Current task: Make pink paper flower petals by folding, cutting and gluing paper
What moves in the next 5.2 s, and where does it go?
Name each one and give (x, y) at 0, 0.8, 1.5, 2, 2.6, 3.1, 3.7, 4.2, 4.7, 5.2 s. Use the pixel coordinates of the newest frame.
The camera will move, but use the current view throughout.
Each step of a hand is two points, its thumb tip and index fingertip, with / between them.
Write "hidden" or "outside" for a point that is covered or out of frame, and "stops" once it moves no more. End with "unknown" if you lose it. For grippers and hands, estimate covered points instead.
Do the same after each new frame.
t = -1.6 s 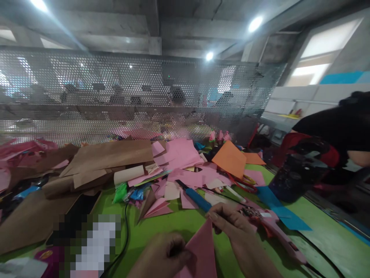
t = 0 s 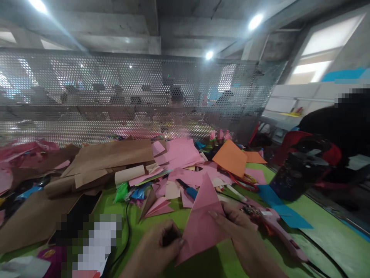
folded pink paper sheet: (203, 222) (211, 211) (205, 212) (203, 219) (198, 226) (182, 239) (201, 240) (210, 226) (202, 214) (216, 223)
left hand: (180, 242)/(179, 245) (178, 230)/(174, 234) (191, 241)/(191, 220) (196, 251)/(187, 205) (196, 255)/(183, 215) (168, 241)/(167, 234) outside/(192, 226) (201, 252)/(198, 244) (183, 225)/(185, 236) (191, 218)/(197, 221)
right hand: (210, 209)/(211, 214) (216, 205)/(212, 201) (211, 214)/(207, 208) unknown

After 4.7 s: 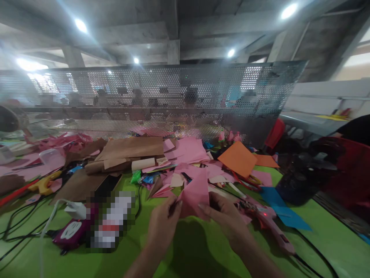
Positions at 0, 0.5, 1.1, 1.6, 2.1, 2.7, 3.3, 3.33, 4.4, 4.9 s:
folded pink paper sheet: (195, 196) (207, 204) (208, 207) (205, 204) (207, 199) (207, 198) (211, 196) (210, 196) (204, 205) (204, 207)
left hand: (180, 202)/(181, 212) (187, 198)/(192, 202) (188, 201)/(194, 204) (184, 198)/(190, 200) (193, 204)/(194, 196) (192, 207)/(194, 208) (198, 213)/(200, 204) (199, 216)/(201, 204) (179, 202)/(183, 194) (177, 197)/(179, 191)
right hand: (199, 202)/(196, 197) (199, 200)/(197, 202) (200, 202)/(200, 208) (193, 205)/(191, 204) (191, 201)/(192, 203) (195, 197)/(197, 206) (198, 195)/(198, 199) (198, 194)/(198, 199) (213, 201)/(206, 191) (214, 202)/(207, 193)

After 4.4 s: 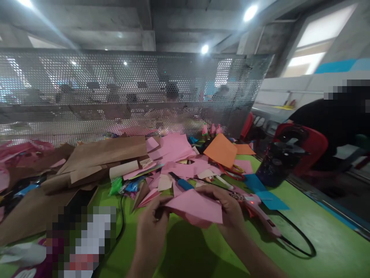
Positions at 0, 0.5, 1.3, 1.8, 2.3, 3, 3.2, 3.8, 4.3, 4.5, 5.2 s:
folded pink paper sheet: (197, 207) (198, 210) (199, 218) (194, 214) (197, 226) (198, 227) (197, 228) (202, 232) stops
left hand: (169, 209)/(173, 199) (167, 204)/(168, 196) (163, 209)/(176, 201) (169, 204)/(169, 197) (176, 207)/(174, 195) (183, 212)/(181, 209) (182, 214)/(182, 210) (186, 214)/(184, 211) (187, 212)/(185, 212) stops
right hand: (206, 201)/(198, 192) (207, 203)/(200, 195) (198, 195)/(192, 192) (194, 200)/(193, 202) (188, 208)/(186, 206) (184, 212)/(184, 212) (183, 212)/(184, 213) (186, 210)/(188, 214) stops

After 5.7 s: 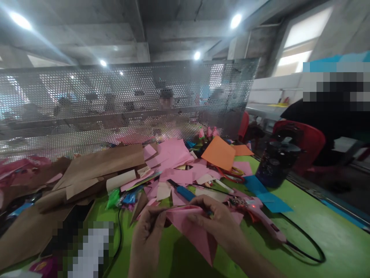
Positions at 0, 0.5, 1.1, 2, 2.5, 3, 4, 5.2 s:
folded pink paper sheet: (195, 229) (194, 224) (191, 229) (180, 199) (183, 200) (182, 200) (190, 200) (192, 224)
left hand: (165, 212)/(165, 214) (169, 212)/(169, 211) (174, 220)/(179, 227) (171, 207)/(174, 212) (168, 213)/(167, 210) (167, 211)/(169, 204) (177, 212)/(181, 228) (178, 223)/(181, 232)
right hand: (189, 213)/(190, 208) (192, 215)/(196, 216) (190, 213)/(192, 216) (183, 214)/(182, 218) (180, 218)/(177, 211) (188, 218)/(187, 216) (184, 214)/(191, 236) (191, 213)/(191, 215)

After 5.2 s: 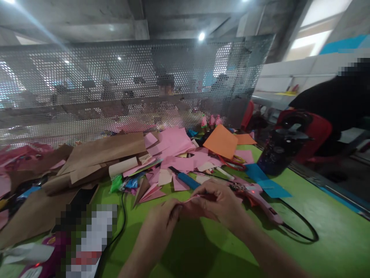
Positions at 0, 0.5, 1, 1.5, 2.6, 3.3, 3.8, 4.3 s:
left hand: (180, 206)/(183, 214) (176, 201)/(178, 202) (175, 200)/(174, 197) (177, 199)/(175, 202) (177, 203)/(177, 203) (178, 205)/(178, 203) (177, 201)/(177, 204) (175, 201)/(175, 203)
right hand: (193, 197)/(193, 199) (198, 188)/(198, 192) stops

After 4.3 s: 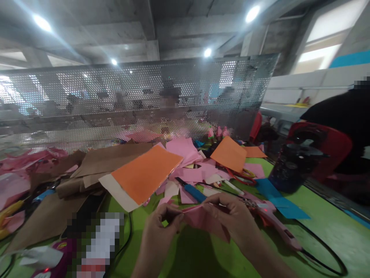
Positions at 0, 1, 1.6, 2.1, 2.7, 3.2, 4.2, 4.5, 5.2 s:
folded pink paper sheet: (204, 219) (200, 228) (198, 223) (212, 239) (212, 242) (218, 245) (203, 235) (194, 215) (200, 231)
left hand: (182, 214)/(181, 217) (189, 221)/(194, 225) (183, 211)/(178, 224) (194, 222)/(191, 233) (194, 223)/(194, 234) (195, 225)/(198, 235) (186, 229)/(197, 230) (180, 207)/(181, 217) (189, 212)/(192, 219)
right hand: (204, 202)/(203, 205) (194, 214)/(195, 218) (207, 209)/(199, 195) (208, 216)/(201, 215) (204, 216)/(201, 220) (207, 213)/(204, 221) (194, 218)/(195, 223) (215, 200)/(204, 190) (205, 209)/(195, 211)

